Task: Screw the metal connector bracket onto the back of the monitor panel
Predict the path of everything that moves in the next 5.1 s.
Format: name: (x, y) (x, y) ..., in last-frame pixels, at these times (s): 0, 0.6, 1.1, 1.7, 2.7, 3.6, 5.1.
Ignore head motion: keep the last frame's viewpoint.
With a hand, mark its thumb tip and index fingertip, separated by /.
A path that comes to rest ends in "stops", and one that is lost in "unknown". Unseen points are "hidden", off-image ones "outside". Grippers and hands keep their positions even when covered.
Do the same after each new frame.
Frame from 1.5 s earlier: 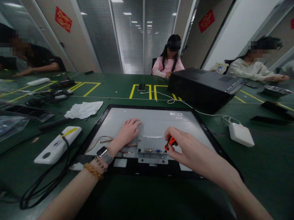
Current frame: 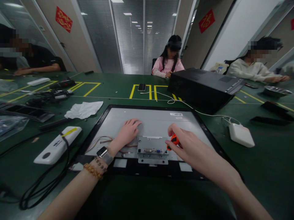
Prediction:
orange and black screwdriver: (171, 144) (172, 145) (172, 145) (172, 145) (170, 143) (171, 144) (185, 142)
right hand: (170, 143)/(170, 142) (170, 140)/(172, 139) (169, 140)/(171, 141) (170, 137)/(172, 138) (167, 140)/(169, 135) (170, 144)/(169, 141) (182, 146)/(182, 145)

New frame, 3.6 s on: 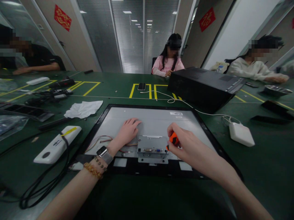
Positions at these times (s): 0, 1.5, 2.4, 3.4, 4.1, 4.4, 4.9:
orange and black screwdriver: (171, 143) (185, 141) (191, 143) stops
metal connector bracket: (153, 149) (153, 149) (153, 150) (153, 134) stops
left hand: (135, 128)/(141, 122) (137, 127)/(142, 126) (139, 156)/(142, 136) (142, 136)/(144, 125) (141, 138)/(143, 124) stops
right hand: (171, 143)/(169, 140) (182, 145)/(182, 144) (168, 156)/(167, 142) (166, 138)/(165, 130) (165, 138)/(161, 127) stops

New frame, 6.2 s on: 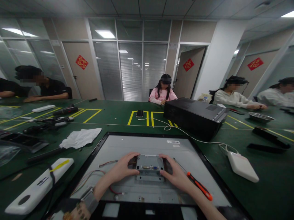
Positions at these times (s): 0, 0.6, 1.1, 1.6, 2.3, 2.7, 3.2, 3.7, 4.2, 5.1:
orange and black screwdriver: (192, 178) (192, 178) (192, 178) (192, 178) (192, 178) (192, 178) (192, 178) (193, 179) (191, 177) (174, 167)
metal connector bracket: (150, 167) (150, 167) (151, 168) (151, 178) (152, 186) (152, 188) (151, 187) stops
left hand: (137, 172)/(141, 154) (137, 172)/(141, 155) (138, 173)/(142, 154) (137, 185)/(141, 161) (138, 194)/(141, 169) (138, 196)/(141, 171) (138, 197)/(141, 170) (118, 166)/(118, 167) (134, 180)/(134, 180) (141, 196)/(139, 201)
right hand: (162, 171)/(159, 157) (163, 172)/(160, 157) (164, 172)/(160, 158) (167, 184)/(163, 165) (167, 191)/(163, 172) (167, 193)/(163, 173) (169, 191)/(165, 169) (196, 185)/(201, 180) (197, 186)/(197, 183) (176, 180)/(175, 176)

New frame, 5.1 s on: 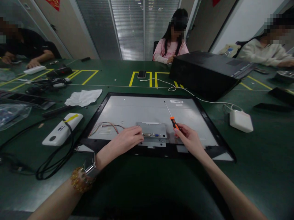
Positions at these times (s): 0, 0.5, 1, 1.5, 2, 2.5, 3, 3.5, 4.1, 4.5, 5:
orange and black screwdriver: (173, 120) (172, 121) (172, 121) (171, 121) (172, 122) (171, 122) (171, 121) (171, 120) (171, 121) (171, 121) (184, 103)
left hand: (142, 139)/(141, 141) (140, 140)/(142, 142) (138, 139)/(141, 144) (142, 137)/(143, 142) (160, 138)/(162, 141) (158, 140)/(156, 142) (162, 141)/(158, 141) (160, 140)/(157, 142) (161, 143)/(157, 146) (159, 141)/(159, 144) (156, 141)/(155, 144)
right hand: (174, 129)/(173, 127) (174, 130)/(172, 127) (174, 130)/(171, 127) (174, 129)/(171, 127) (174, 129)/(171, 127) (174, 129)/(171, 127) (174, 129)/(171, 127) (174, 129)/(171, 127) (174, 130)/(171, 127) (173, 130)/(171, 127) (188, 113)/(194, 106)

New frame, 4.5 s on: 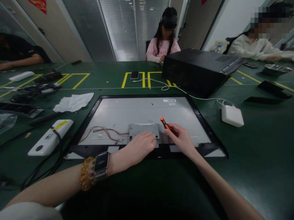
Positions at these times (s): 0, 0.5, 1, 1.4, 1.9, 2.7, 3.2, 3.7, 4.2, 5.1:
orange and black screwdriver: (163, 121) (173, 103) (163, 117) (154, 123) (155, 125) (150, 129) (153, 126) stops
left hand: (151, 142)/(151, 146) (148, 143)/(147, 146) (131, 117)/(132, 112) (132, 118)/(135, 113) stops
right hand: (165, 130)/(164, 127) (177, 112)/(182, 106) (168, 110)/(168, 100) (156, 120)/(156, 112) (153, 122)/(157, 114) (154, 122)/(145, 120) (156, 120)/(148, 115) (157, 119)/(145, 113) (156, 121)/(143, 115) (158, 119)/(145, 118)

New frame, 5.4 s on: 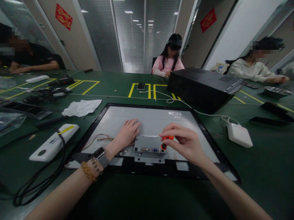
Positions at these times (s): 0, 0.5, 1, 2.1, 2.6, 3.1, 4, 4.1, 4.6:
orange and black screwdriver: (164, 145) (164, 145) (162, 143) (162, 144) (164, 142) (163, 141) (163, 141) (164, 140) (160, 138)
right hand: (164, 140)/(159, 136) (165, 140)/(156, 138) (167, 137)/(154, 130) (163, 140)/(157, 138) (170, 132)/(159, 131) (167, 133)/(159, 127) (167, 132)/(159, 127) (170, 131)/(161, 125) (163, 138)/(155, 123)

